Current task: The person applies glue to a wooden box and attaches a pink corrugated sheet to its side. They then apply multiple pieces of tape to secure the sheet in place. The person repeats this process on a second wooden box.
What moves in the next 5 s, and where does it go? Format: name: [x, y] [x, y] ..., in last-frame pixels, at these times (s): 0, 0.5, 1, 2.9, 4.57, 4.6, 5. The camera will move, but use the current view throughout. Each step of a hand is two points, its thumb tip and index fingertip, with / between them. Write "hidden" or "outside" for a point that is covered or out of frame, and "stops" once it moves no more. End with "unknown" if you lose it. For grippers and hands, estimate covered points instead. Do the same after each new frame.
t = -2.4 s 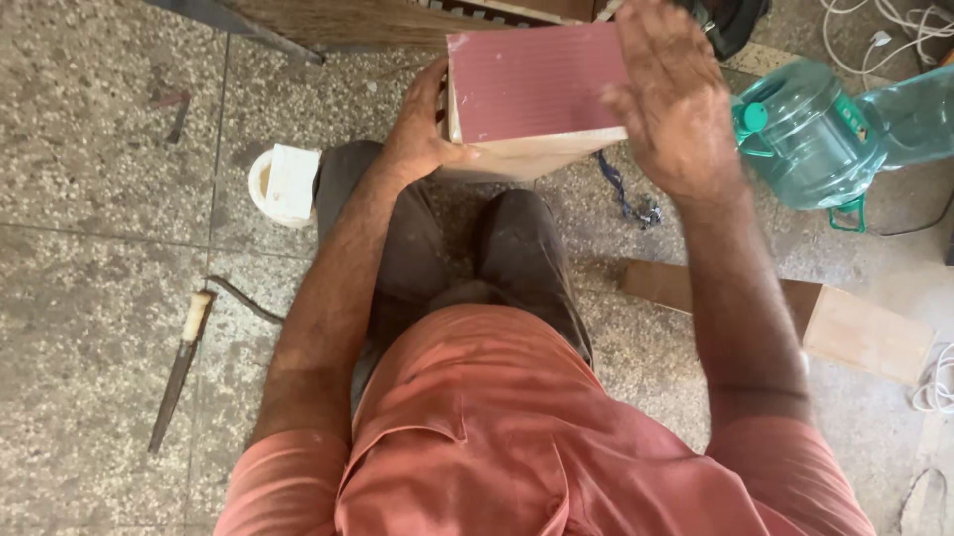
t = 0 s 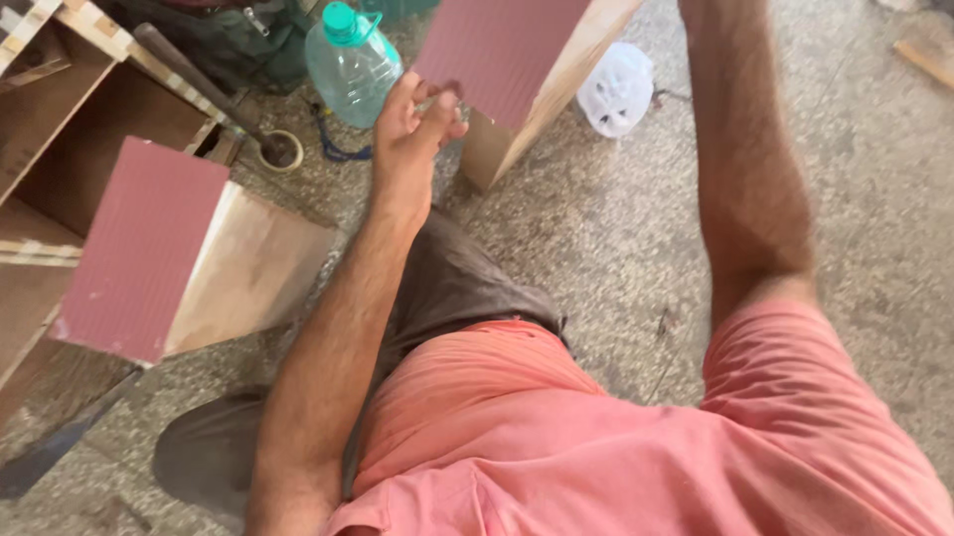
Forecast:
pink corrugated sheet: [499, 48] [561, 46] [536, 54] [553, 43] [569, 18] [569, 18] [593, 43]
plywood box with printed lettering: [529, 107] [529, 107] [529, 107] [529, 107] [550, 81] [560, 85] [537, 90]
left hand: [449, 106]/[434, 73] [501, 93]/[470, 60] [497, 93]/[467, 59] [513, 141]/[456, 63] [545, 127]/[500, 59] stops

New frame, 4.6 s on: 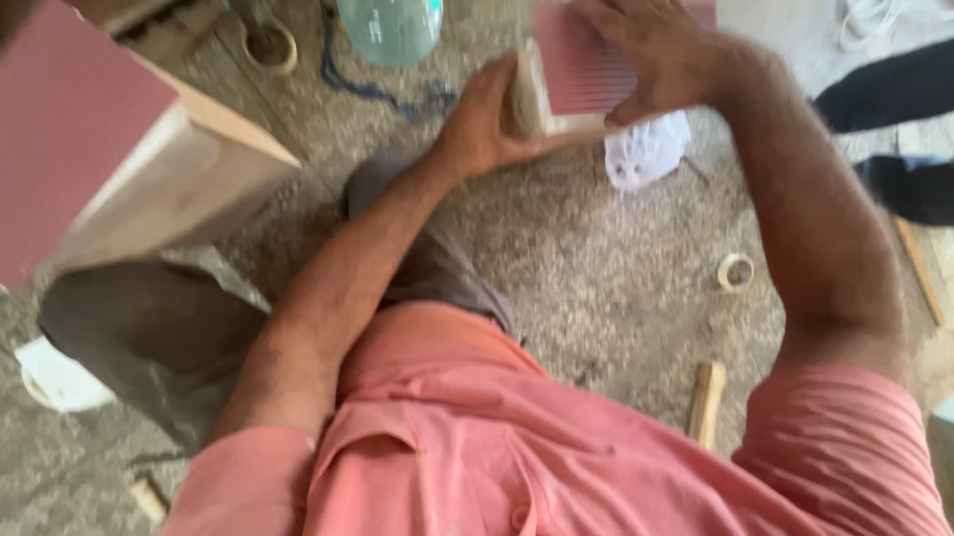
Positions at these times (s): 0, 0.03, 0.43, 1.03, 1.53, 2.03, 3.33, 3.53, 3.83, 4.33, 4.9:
pink corrugated sheet: [612, 49] [612, 49] [626, 89] [593, 97] [599, 80] [606, 62] [591, 61] [590, 57] [588, 51] [589, 42] [582, 33]
plywood box with printed lettering: [566, 107] [574, 117] [548, 111] [569, 102] [592, 106] [559, 124] [551, 120] stops
left hand: [544, 150]/[523, 56] [544, 152]/[524, 59] [541, 158]/[520, 59] [537, 162]/[512, 61] [531, 153]/[508, 53] [527, 153]/[495, 40] [511, 113]/[507, 68] [508, 108]/[505, 65] [506, 100]/[506, 65] [506, 85]/[502, 39] [496, 67]/[505, 54]

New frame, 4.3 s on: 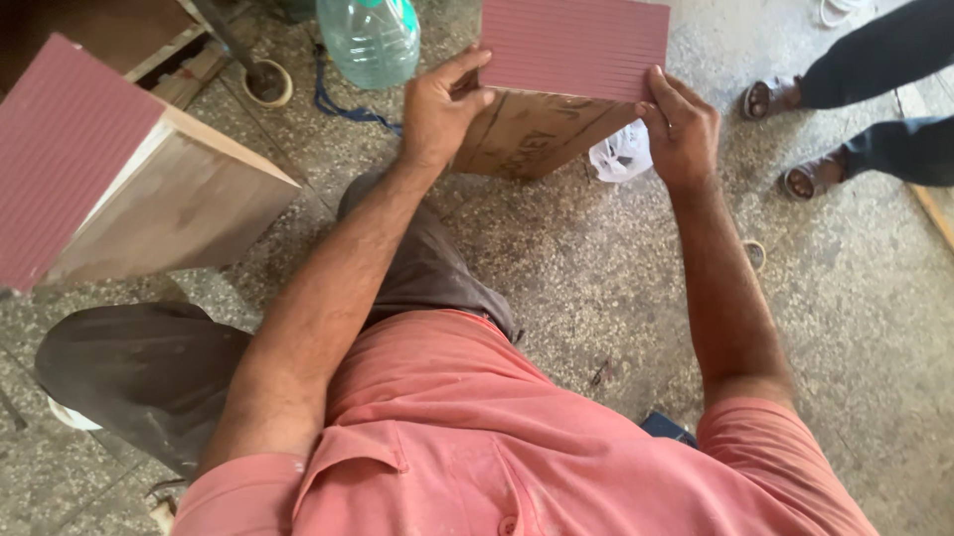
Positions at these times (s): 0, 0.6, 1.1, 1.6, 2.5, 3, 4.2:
pink corrugated sheet: [574, 48] [567, 39] [571, 40] [573, 40] [556, 121] [587, 117] [598, 131]
left hand: [494, 95]/[488, 50] [482, 78]/[491, 65] [501, 91]/[492, 64] [508, 74]/[478, 16] [519, 127]/[509, 90] unknown
right hand: [642, 102]/[655, 64] [639, 101]/[652, 62] [638, 98]/[656, 61] [629, 93]/[640, 74] [592, 41]/outside [605, 34]/outside [699, 88]/[737, 71]

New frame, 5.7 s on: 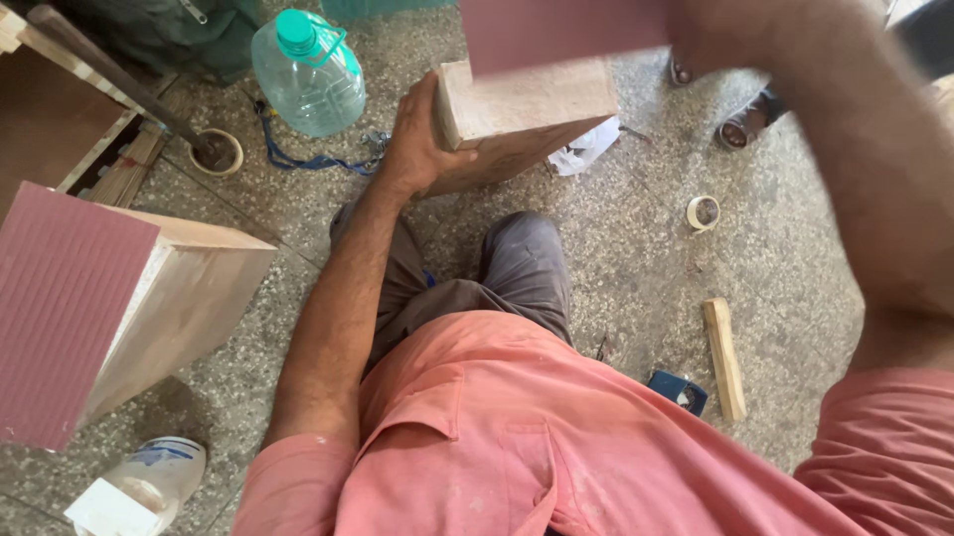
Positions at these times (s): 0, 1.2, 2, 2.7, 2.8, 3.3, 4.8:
pink corrugated sheet: [566, 30] [576, 10] [505, 46] stops
plywood box with printed lettering: [522, 122] [501, 112] stops
left hand: [476, 160]/[430, 72] [416, 95]/[387, 24] [447, 113]/[438, 88] [445, 116]/[429, 77] [444, 118]/[425, 75] [441, 105]/[438, 85] [436, 121]/[424, 84]
right hand: [684, 51]/[689, 22] [651, 108]/outside [596, 99]/[542, 18] [592, 98]/[546, 12] [595, 97]/outside [599, 76]/[596, 39] [602, 71]/[599, 41]

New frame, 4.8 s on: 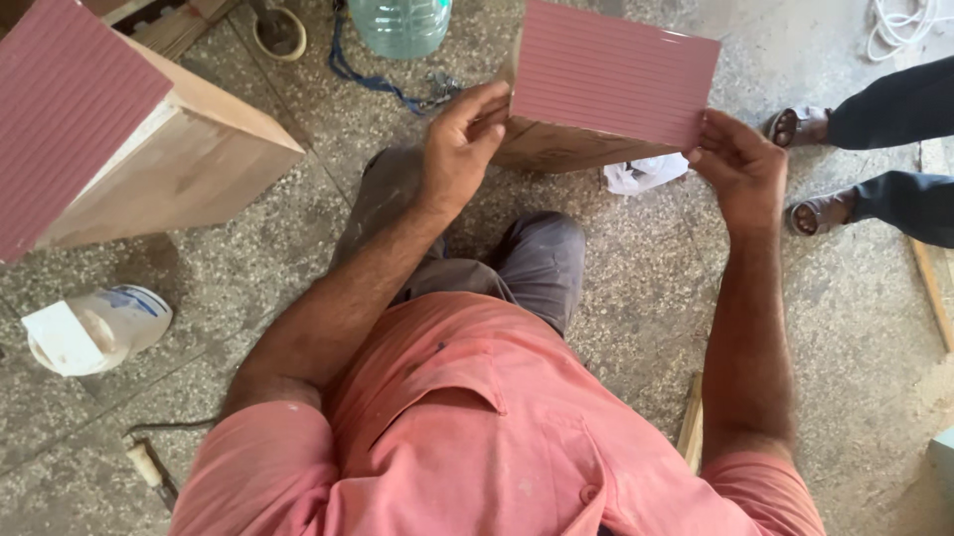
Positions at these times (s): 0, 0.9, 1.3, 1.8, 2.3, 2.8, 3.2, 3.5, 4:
pink corrugated sheet: [614, 74] [634, 75] [651, 71] [634, 80] [634, 84] [629, 87] [616, 84] [614, 90] [619, 94]
left hand: [501, 128]/[506, 84] [523, 133]/[528, 90] [543, 182]/[534, 112] [550, 133]/[544, 89] [544, 128]/[550, 101] [535, 138]/[543, 103] [554, 94]/outside [551, 99]/[515, 4] [558, 115]/[528, 19]
right hand: [693, 149]/[705, 115] [718, 139]/[718, 121] [732, 133]/[731, 116] [698, 148]/[710, 116] [692, 156]/[713, 125] [690, 162]/[712, 127] [705, 108]/[731, 69] [684, 109]/[732, 60] [628, 156]/[683, 88]

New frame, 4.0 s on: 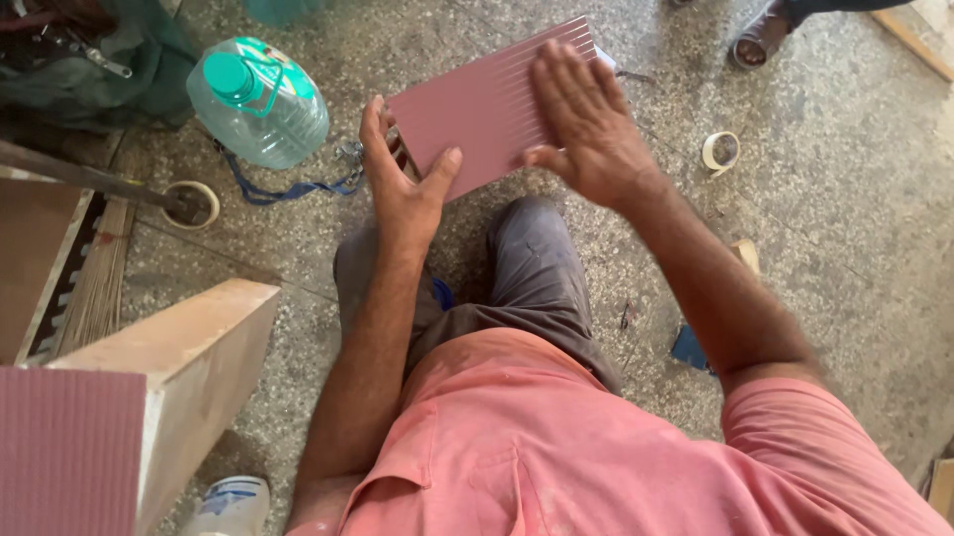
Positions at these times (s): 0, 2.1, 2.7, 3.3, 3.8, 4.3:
pink corrugated sheet: [495, 109] [544, 81] hidden hidden hidden hidden
masking tape roll: [721, 150] hidden [601, 256] [568, 273] [553, 291] [556, 267]
left hand: [455, 159]/[377, 101] [473, 182]/[477, 153] [558, 261]/[555, 239] [581, 300]/[578, 298] [547, 318]/[551, 304] [379, 347]/[374, 329]

